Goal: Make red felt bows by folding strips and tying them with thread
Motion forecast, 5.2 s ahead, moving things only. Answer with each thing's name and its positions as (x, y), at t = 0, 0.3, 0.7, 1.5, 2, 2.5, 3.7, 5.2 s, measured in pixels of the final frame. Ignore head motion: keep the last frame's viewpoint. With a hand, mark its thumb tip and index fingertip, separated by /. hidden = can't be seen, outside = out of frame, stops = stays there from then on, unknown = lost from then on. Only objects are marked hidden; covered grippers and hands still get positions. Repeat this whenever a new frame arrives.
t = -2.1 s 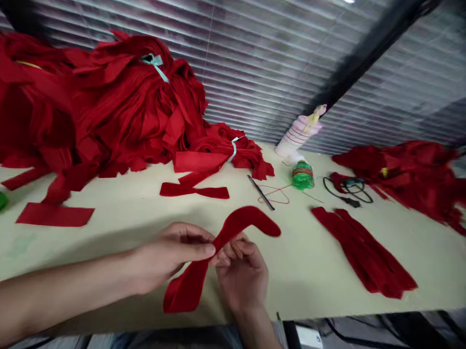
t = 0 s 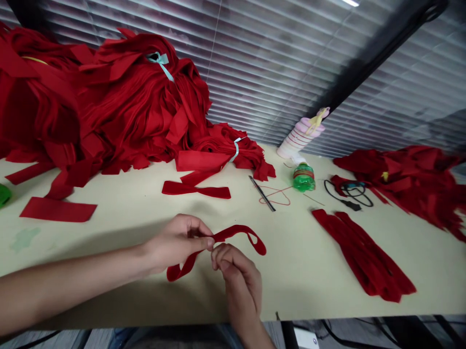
red felt bow: (215, 239) (217, 242) (221, 266) (208, 246) (213, 236) (219, 244) (217, 246) (215, 272)
left hand: (217, 241)/(213, 242) (221, 243)/(215, 243) (219, 268)/(221, 268) (203, 246)/(205, 253) (206, 238)/(211, 236) (220, 246)/(220, 244) (206, 248)/(205, 260) (210, 265)/(211, 282)
right hand: (225, 259)/(225, 279) (231, 259)/(234, 278) (241, 248)/(247, 265) (209, 272)/(210, 288) (217, 267)/(214, 285) (239, 249)/(244, 268) (241, 276)/(244, 297) (239, 260)/(250, 279)

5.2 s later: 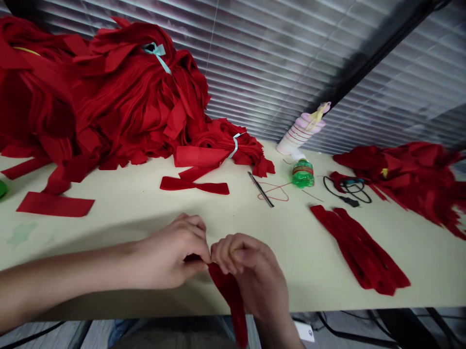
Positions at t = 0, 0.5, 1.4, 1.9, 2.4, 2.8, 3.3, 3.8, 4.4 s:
red felt bow: (212, 266) (211, 233) (219, 254) (207, 248) (210, 232) (213, 237) (215, 264) (215, 227) (213, 226)
left hand: (207, 259)/(208, 275) (203, 230)/(214, 222) (218, 257)/(216, 251) (199, 245)/(201, 257) (200, 235)/(201, 231) (214, 236)/(196, 230) (206, 261)/(221, 254) (198, 229)/(216, 226) (195, 241)/(210, 238)
right hand: (236, 254)/(247, 272) (225, 279)/(224, 300) (251, 234)/(256, 253) (215, 258)/(219, 276) (217, 272)/(211, 287) (227, 263)/(220, 282) (234, 242)/(241, 258) (201, 275)/(200, 283) (211, 240)/(206, 249)

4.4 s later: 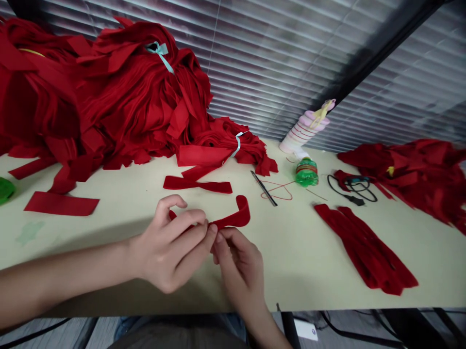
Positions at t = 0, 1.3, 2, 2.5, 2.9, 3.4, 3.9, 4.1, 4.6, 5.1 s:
red felt bow: (217, 225) (219, 257) (218, 250) (220, 227) (220, 234) (221, 235) (219, 229) (217, 227) (211, 233) (200, 207)
left hand: (200, 239)/(214, 237) (219, 262)/(214, 254) (220, 245)/(214, 252) (220, 231)/(220, 228) (218, 236)/(218, 241) (221, 231)/(215, 233) (218, 228)/(219, 235) (218, 227)/(217, 236) (209, 241)/(200, 245) (176, 199)/(165, 200)
right hand: (215, 238)/(210, 247) (210, 261)/(213, 267) (215, 258)/(222, 252) (214, 250)/(225, 238) (216, 244)/(222, 234) (218, 244)/(222, 237) (220, 236)/(217, 230) (220, 237)/(218, 234) (242, 226)/(247, 221) (226, 209)/(230, 201)

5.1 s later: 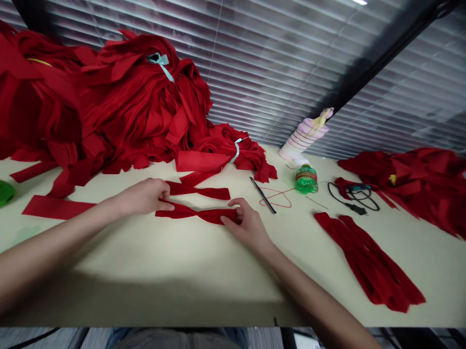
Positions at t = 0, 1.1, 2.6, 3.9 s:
red felt bow: (197, 213) (196, 204) stops
left hand: (174, 205)/(162, 205) (203, 246)/(189, 206) (204, 247)/(191, 204) (143, 146)/(132, 117)
right hand: (224, 216)/(228, 208) (215, 225)/(211, 210) (220, 222)/(217, 210) (279, 193)/(296, 179)

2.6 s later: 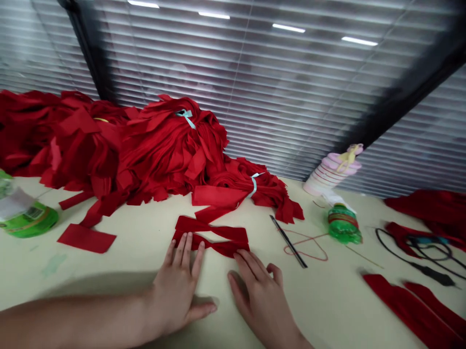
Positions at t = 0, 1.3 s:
left hand: (216, 305)/(204, 244) (164, 190)/(158, 163)
right hand: (236, 272)/(232, 255) (306, 245)/(327, 229)

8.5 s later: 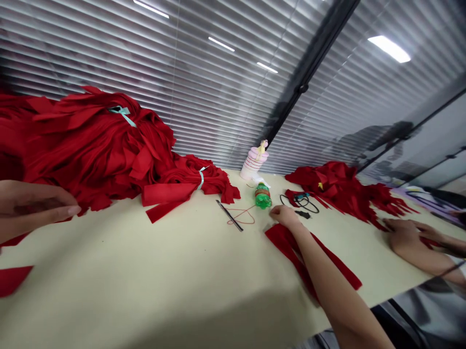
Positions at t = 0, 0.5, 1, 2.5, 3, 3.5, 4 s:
short thin piece of tying thread: (272, 212) (270, 213) (269, 212) (158, 236) stops
right hand: (268, 211)/(270, 209) (267, 214)/(269, 213) (265, 212)/(267, 215) (161, 238)/(165, 244) (160, 239)/(163, 246) (161, 242)/(162, 249) (161, 241)/(160, 245)

